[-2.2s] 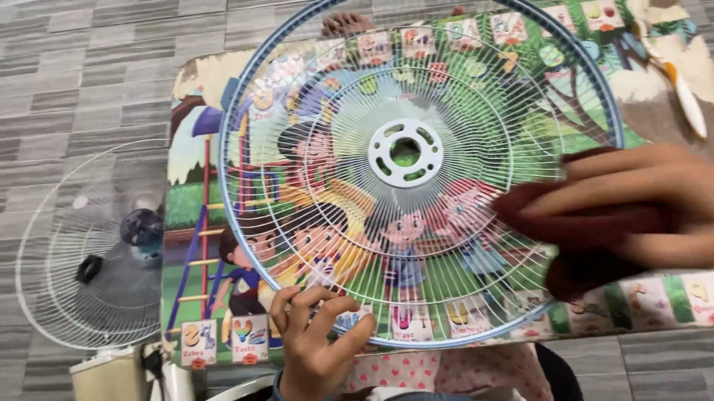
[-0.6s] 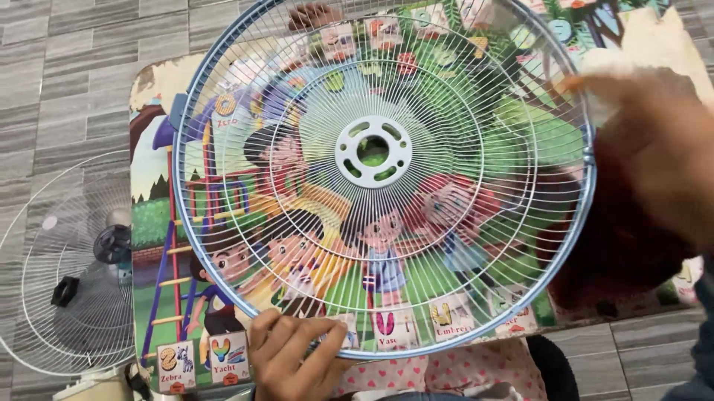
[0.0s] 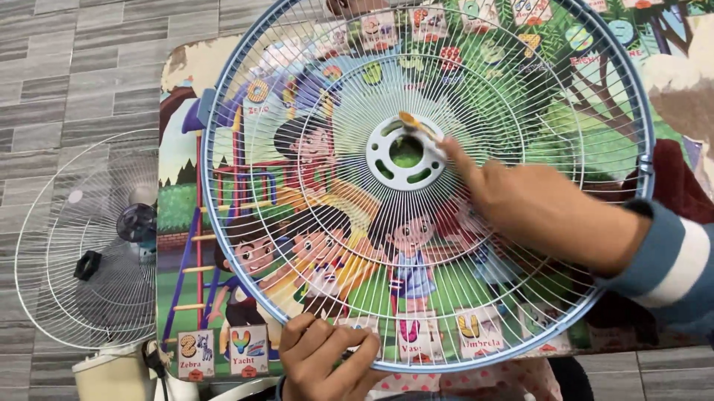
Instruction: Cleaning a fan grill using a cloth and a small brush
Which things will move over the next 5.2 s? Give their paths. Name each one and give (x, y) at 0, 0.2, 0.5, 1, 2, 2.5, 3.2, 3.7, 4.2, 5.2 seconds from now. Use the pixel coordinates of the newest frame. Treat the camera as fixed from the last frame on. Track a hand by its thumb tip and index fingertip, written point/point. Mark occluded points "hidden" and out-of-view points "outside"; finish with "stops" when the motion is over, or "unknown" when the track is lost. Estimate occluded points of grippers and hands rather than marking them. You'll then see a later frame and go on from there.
white and orange toothbrush: (438, 148) (423, 161) (415, 171) (390, 197) (411, 212) (411, 206) (417, 174) (413, 198) (428, 211) (421, 208)
left hand: (398, 363)/(379, 339) (400, 360)/(378, 339) (396, 360)/(376, 341) (398, 377)/(371, 335) (395, 359)/(367, 331) (384, 352)/(367, 333) (378, 345)/(366, 329) (381, 346)/(368, 329) (375, 340)/(365, 327) (376, 350)/(364, 336)
right hand: (478, 193)/(450, 134) (464, 206)/(434, 146) (462, 219)/(425, 158) (445, 231)/(404, 182) (451, 244)/(419, 192) (460, 240)/(426, 180) (453, 216)/(430, 158) (462, 225)/(435, 176) (479, 237)/(446, 187) (469, 229)/(436, 181)

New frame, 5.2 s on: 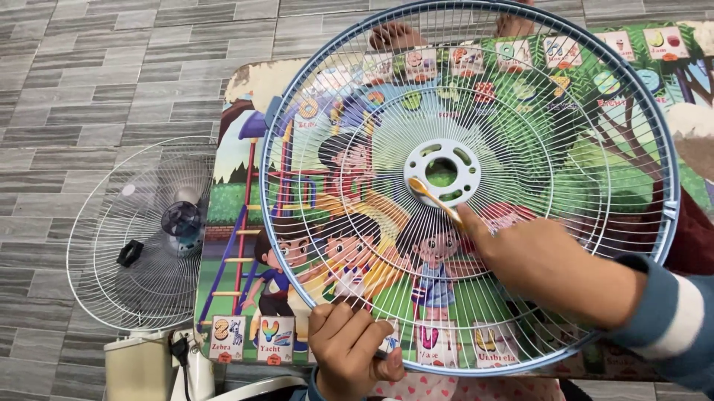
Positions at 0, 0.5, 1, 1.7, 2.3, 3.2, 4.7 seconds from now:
white and orange toothbrush: (453, 215) (451, 203) (451, 196) (449, 204) (471, 176) (478, 177) (460, 206)
right hand: (494, 243)/(465, 195) (489, 225)/(461, 184) (492, 224)/(461, 180) (489, 230)/(465, 186) (503, 217)/(480, 167) (489, 227)/(480, 175) (504, 239)/(471, 191)

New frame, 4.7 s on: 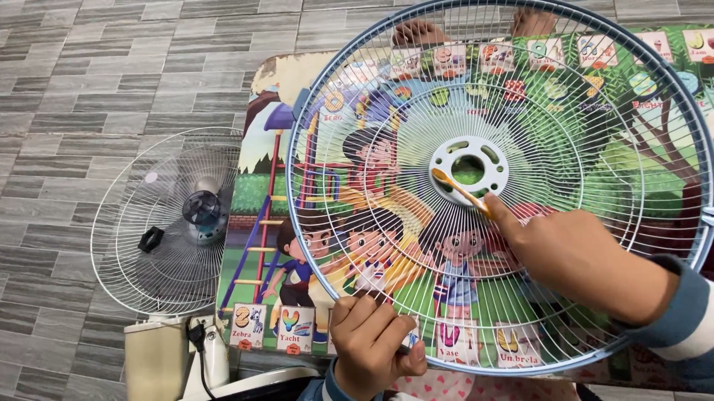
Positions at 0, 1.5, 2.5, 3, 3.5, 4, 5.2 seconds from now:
white and orange toothbrush: (482, 206) (471, 209) (515, 167) (482, 187) (473, 200) (514, 163) outside
left hand: (424, 337)/(413, 324) (426, 339)/(413, 329) (424, 337)/(412, 326) (423, 338)/(410, 325) (421, 342)/(408, 329) (417, 341)/(405, 328) (404, 336)/(395, 323)
right hand: (526, 242)/(494, 191) (513, 242)/(485, 191) (526, 217)/(515, 164) (513, 224)/(491, 174) (500, 237)/(484, 183) (516, 203)/(508, 154) outside

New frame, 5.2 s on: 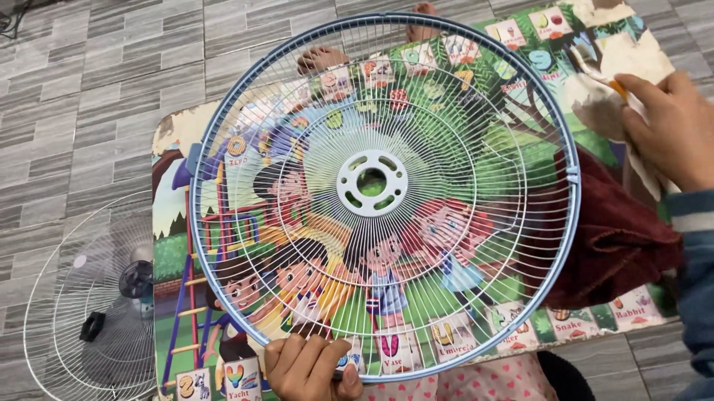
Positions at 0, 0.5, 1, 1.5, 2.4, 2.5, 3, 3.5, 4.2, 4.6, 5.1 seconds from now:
maroon cloth: (605, 239) (605, 239) (601, 247) (636, 234) (442, 250) (441, 254) (420, 227) (441, 210) (441, 228) (434, 281) (415, 276)
white and orange toothbrush: (617, 88) (603, 99) stops
left hand: (353, 356)/(347, 345) (356, 356)/(348, 347) (354, 353)/(346, 344) (356, 355)/(348, 345) (385, 367)/(359, 350) (390, 375)/(357, 352) (395, 373)/(358, 353) (394, 371)/(363, 355) (390, 367)/(361, 355) (389, 373)/(335, 351) (395, 377)/(329, 357)
right hand: (627, 108)/(627, 77) (603, 165)/(605, 136) (596, 181)/(585, 169) (694, 142)/(706, 102) (354, 244)/(343, 221) (353, 235)/(342, 218) (338, 235)/(326, 212) (365, 159)/(363, 138) (380, 230)/(367, 213) (337, 358)/(336, 340) (339, 341)/(316, 330)

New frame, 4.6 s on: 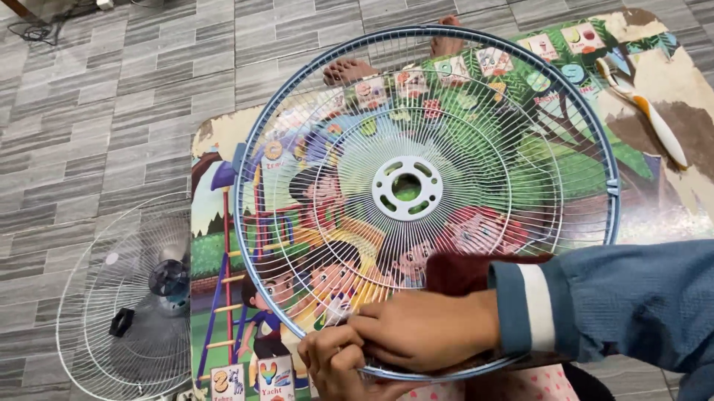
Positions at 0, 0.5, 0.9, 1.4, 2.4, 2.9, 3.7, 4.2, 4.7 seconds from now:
maroon cloth: (463, 284) (443, 279) (451, 224) (435, 288) (463, 282) (453, 245) (478, 295) (457, 274) (471, 277)
left hand: (421, 373)/(366, 349) (427, 377)/(362, 355) (422, 368)/(362, 359) (421, 365)/(364, 364) (379, 357)/(356, 358) (392, 353)/(394, 368) (414, 377)/(375, 361) (415, 372)/(374, 361) (408, 382)/(368, 375)
right hand: (370, 355)/(367, 338) (369, 340)/(347, 328) (377, 223)/(376, 192) (362, 356)/(360, 341) (415, 351)/(382, 342) (407, 247)/(365, 208) (424, 298)/(369, 265) (408, 311)/(369, 284) (402, 267)/(370, 234)

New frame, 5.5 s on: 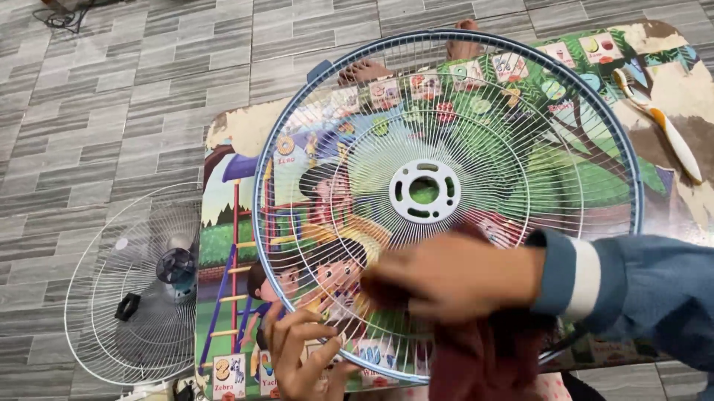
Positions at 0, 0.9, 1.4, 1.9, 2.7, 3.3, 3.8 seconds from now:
maroon cloth: (469, 317) (464, 312) (467, 227) (457, 293) (472, 277) (459, 247) (456, 290)
left hand: (359, 357)/(347, 344) (418, 366)/(385, 372) (447, 378)/(415, 371) (418, 365)/(387, 370) (432, 366)/(388, 356) (384, 355)/(383, 358) (436, 363)/(385, 363)
right hand: (414, 309)/(370, 273) (425, 364)/(375, 352) (419, 240)/(382, 214) (397, 362)/(370, 341) (401, 306)/(371, 286) (405, 244)/(376, 196) (413, 328)/(382, 307)

